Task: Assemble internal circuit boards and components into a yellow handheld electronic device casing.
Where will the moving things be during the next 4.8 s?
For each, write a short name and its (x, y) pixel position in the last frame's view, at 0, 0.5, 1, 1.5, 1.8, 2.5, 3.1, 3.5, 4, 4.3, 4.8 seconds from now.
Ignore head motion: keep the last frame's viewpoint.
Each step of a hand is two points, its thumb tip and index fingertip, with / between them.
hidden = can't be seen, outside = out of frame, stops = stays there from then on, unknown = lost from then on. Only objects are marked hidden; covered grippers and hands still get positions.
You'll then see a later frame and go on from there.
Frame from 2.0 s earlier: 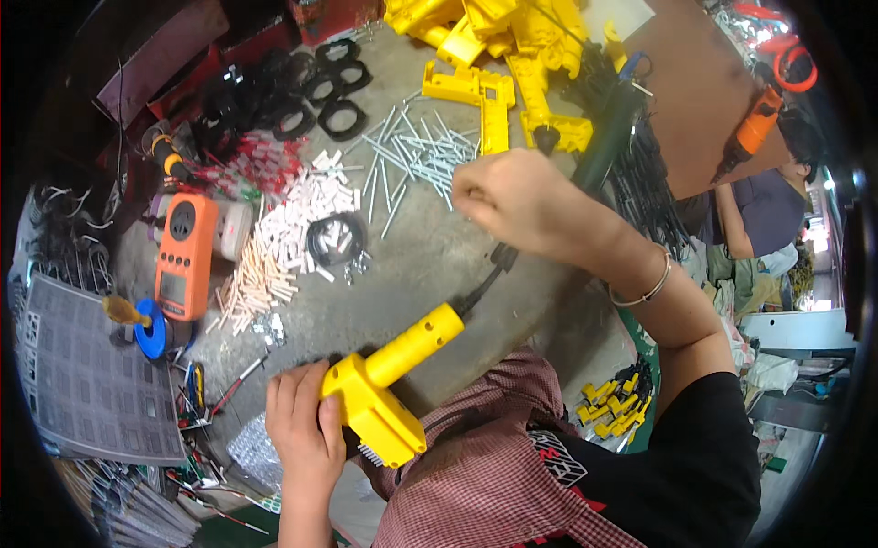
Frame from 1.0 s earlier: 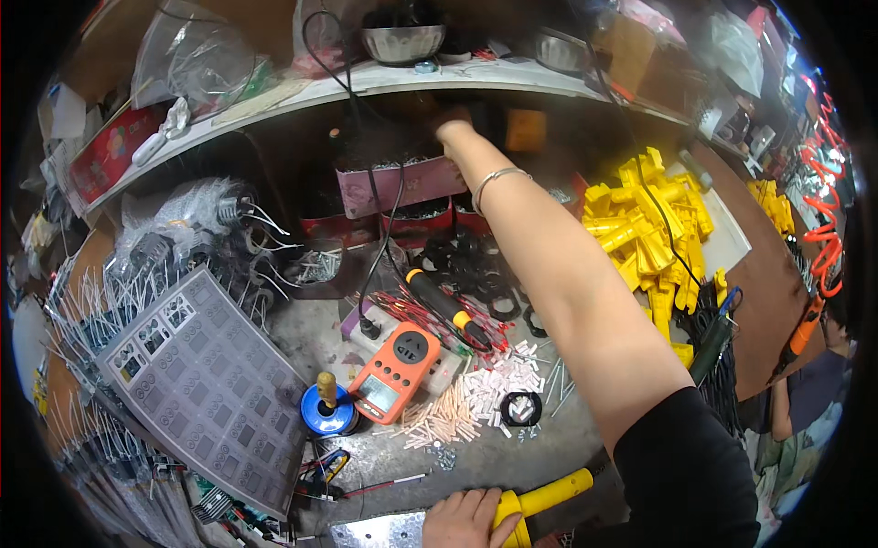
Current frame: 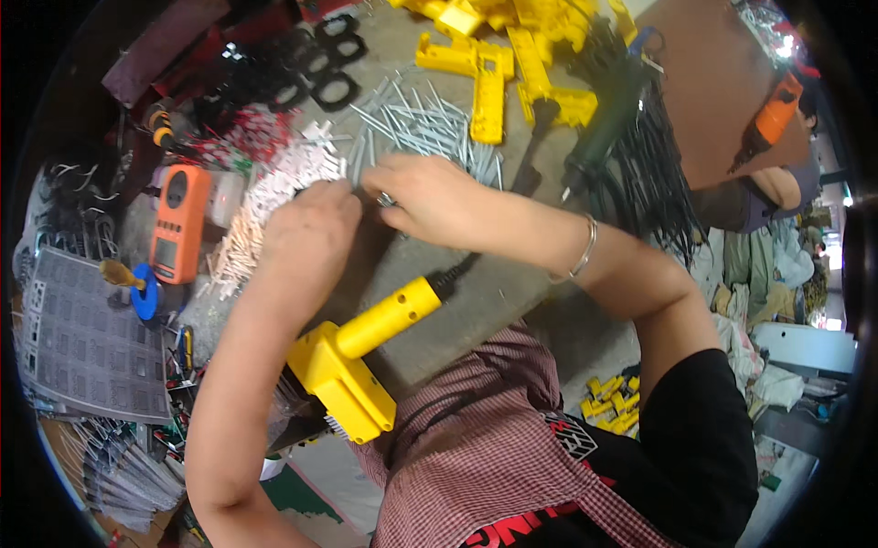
left hand: (340, 230)/(344, 220) (306, 293)/(309, 285) (287, 370)/(286, 357) (290, 335)/(298, 319) (343, 388)/(356, 365) (492, 348)/(493, 350) (396, 459)/(389, 451) (369, 454)/(361, 449) (363, 439)/(343, 428) (326, 427)/(318, 418) (328, 138)/(338, 129)
right hand: (386, 208)/(375, 190) (377, 184)/(375, 175) (409, 320)/(397, 312) (407, 281)/(412, 271) (404, 287)/(410, 274) (462, 311)/(460, 296) (428, 293)/(432, 265) (420, 226)/(412, 216) (412, 430)/(405, 422) (411, 429)/(401, 423) (380, 124)/(387, 118)

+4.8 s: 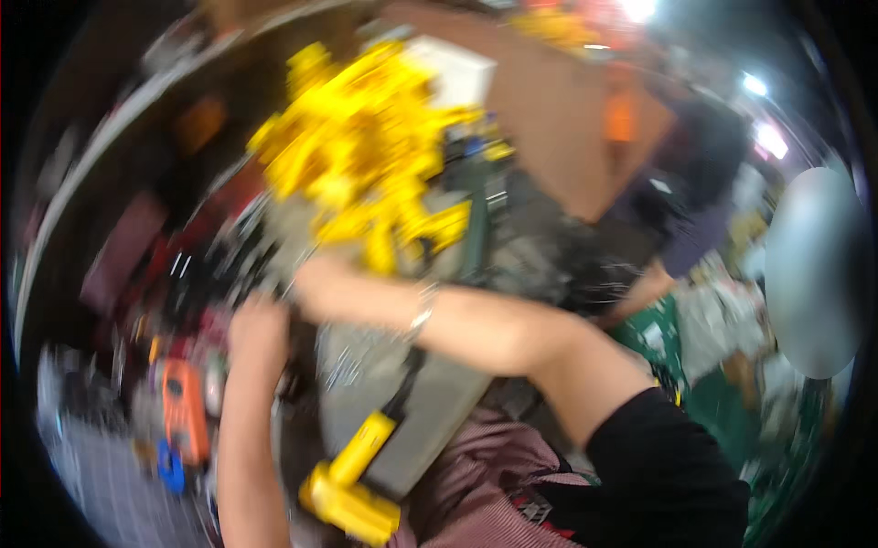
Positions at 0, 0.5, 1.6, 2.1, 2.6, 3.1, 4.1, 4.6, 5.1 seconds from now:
yellow handheld device with wrapped metal plate: (343, 493) (343, 493) (362, 494) (368, 490) (374, 476) (345, 495) (348, 495) (354, 476) (356, 473)
dark green electric screwdriver: (475, 226) (475, 226) (475, 226) (475, 226) (393, 360) (303, 458) (344, 476) (232, 531) (237, 547)
left hand: (276, 330)/(281, 320) (238, 399)/(240, 388) (336, 465)/(340, 445) (367, 465)/(345, 437) (381, 467)/(357, 445) (397, 467)/(369, 443) (394, 461)/(368, 443) (412, 513)/(389, 489) (416, 517)/(395, 495)
right hand: (311, 307)/(315, 298) (296, 312)/(292, 304) (364, 478)/(370, 466) (467, 259)/(504, 201) (406, 359)/(355, 308) (338, 514)/(311, 421) (405, 528)/(347, 470) outside/(238, 484) outside/(236, 519)

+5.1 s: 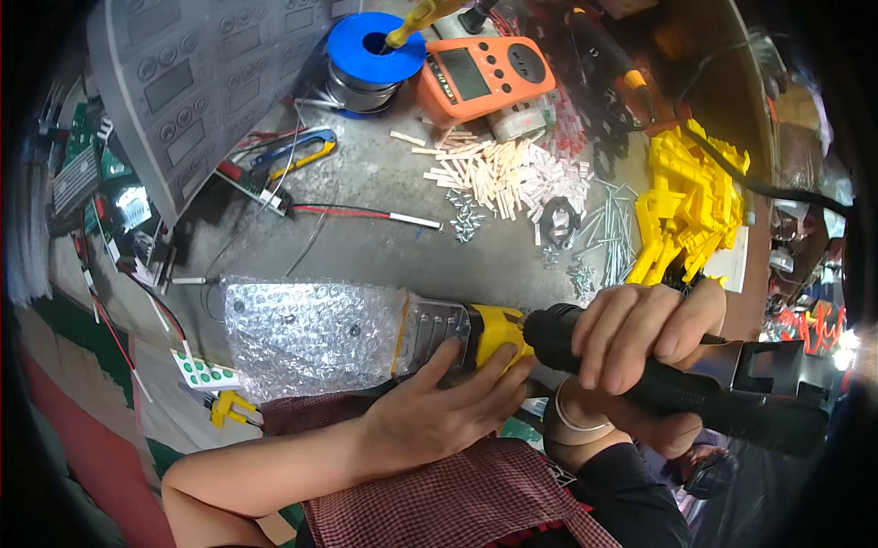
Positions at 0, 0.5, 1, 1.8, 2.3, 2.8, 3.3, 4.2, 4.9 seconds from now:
yellow handheld device with wrapped metal plate: (497, 333) (497, 301) (503, 317) (500, 309) (499, 307) (498, 363) (468, 365) (476, 365) (454, 357)
dark green electric screwdriver: (679, 377) (671, 469) (604, 529) (637, 510) (626, 507) (671, 351) (634, 346) (620, 339) (616, 371)
left hand: (489, 421)/(507, 389) (464, 388)/(516, 356) (496, 382)/(525, 367) (462, 405)/(524, 369) (485, 387)/(519, 363) (458, 410)/(467, 338) (441, 399)/(434, 322) (450, 403)/(437, 332) (431, 388)/(425, 306)
right hand: (685, 463)/(676, 337) (710, 534)/(754, 453) outside/(636, 506) outside/(676, 498) (621, 538)/(610, 500) (713, 353)/(703, 322) (668, 347)/(652, 320) (671, 330)/(651, 311) (651, 367)/(635, 347)

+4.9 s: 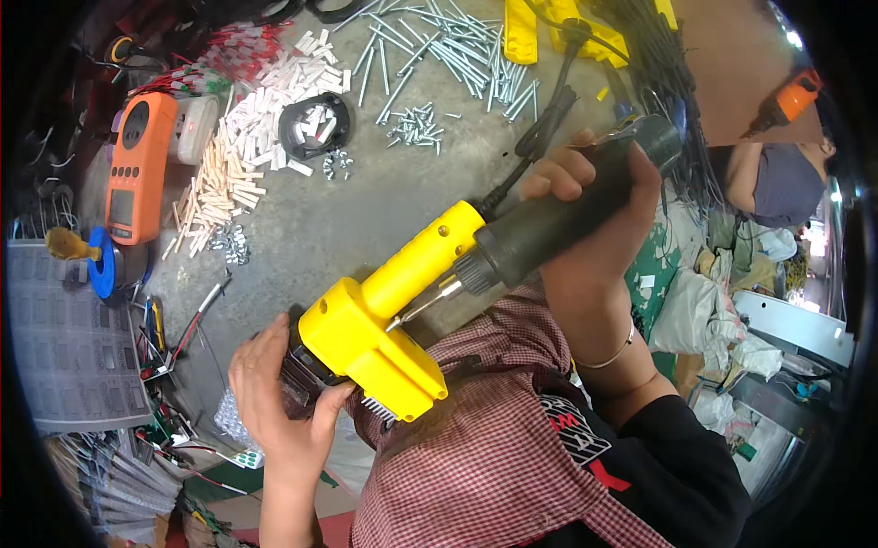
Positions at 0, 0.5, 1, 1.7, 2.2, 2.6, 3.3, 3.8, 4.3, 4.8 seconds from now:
yellow handheld device with wrapped metal plate: (357, 338) (333, 345) (353, 335) (362, 334) (350, 329) (376, 249) (381, 253) (358, 325) (356, 332) (355, 333)
dark green electric screwdriver: (569, 208) (608, 200) (587, 199) (542, 216) (620, 150) (636, 74) (624, 52) stops
orange pneumatic screwdriver with coiled hose: (794, 97) (794, 97) (794, 97) (794, 97) (794, 97) (794, 97) hidden (601, 183) (541, 208) (536, 210)
left hand: (355, 381)/(281, 331) (318, 379)/(253, 329) (349, 372)/(275, 319) (360, 375)/(288, 326) (342, 365)/(280, 322) (326, 358)/(262, 309) (329, 364)/(268, 318) (347, 367)/(282, 321) (350, 371)/(280, 328) (352, 375)/(279, 329)
right hand: (646, 148)/(592, 139) (605, 150)/(550, 141) (628, 152)/(583, 147) (640, 153)/(592, 141) (602, 104)/(554, 104) (605, 108)/(624, 77) unknown

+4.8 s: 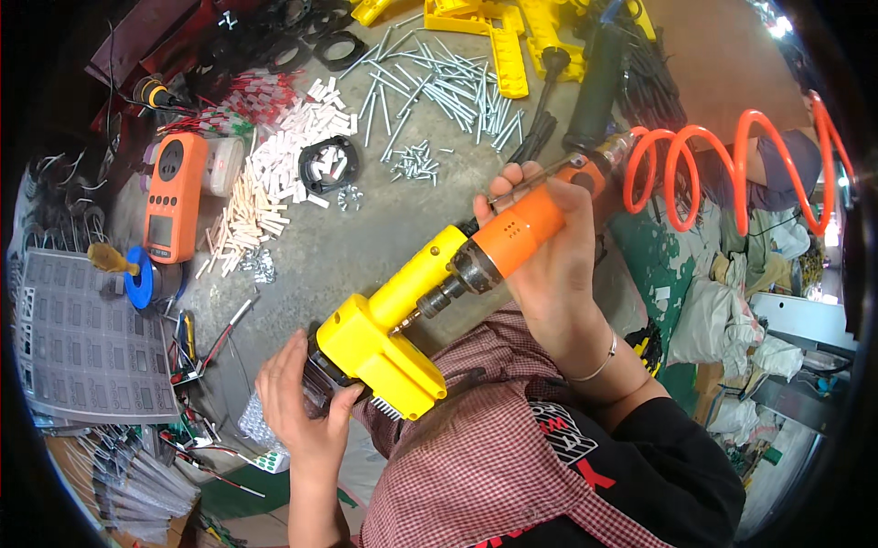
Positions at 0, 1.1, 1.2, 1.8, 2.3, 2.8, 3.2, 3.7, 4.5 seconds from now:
yellow handheld device with wrapped metal plate: (368, 345) (376, 344) (375, 345) (381, 344) (373, 351) (373, 356) (382, 352) (382, 352) (365, 363)
orange pneumatic screwdriver with coiled hose: (519, 230) (538, 230) (543, 229) (559, 173) (496, 195) (482, 200) (493, 188) (499, 187) (449, 201)
left hand: (365, 383)/(300, 342) (377, 384)/(314, 344) (377, 384)/(316, 345) (379, 385)/(321, 344) (370, 389)/(309, 352) (372, 394)/(311, 356) (379, 394)/(319, 353) (376, 392)/(320, 354) (360, 391)/(304, 351)
right hand: (553, 178)/(528, 169) (573, 181)/(538, 183) (576, 178)/(546, 181) (597, 111)/(549, 104) (530, 126)/(491, 128) (513, 129)/(479, 139) (508, 124)/(488, 141) (517, 121)/(497, 142) (469, 131)/(425, 142)

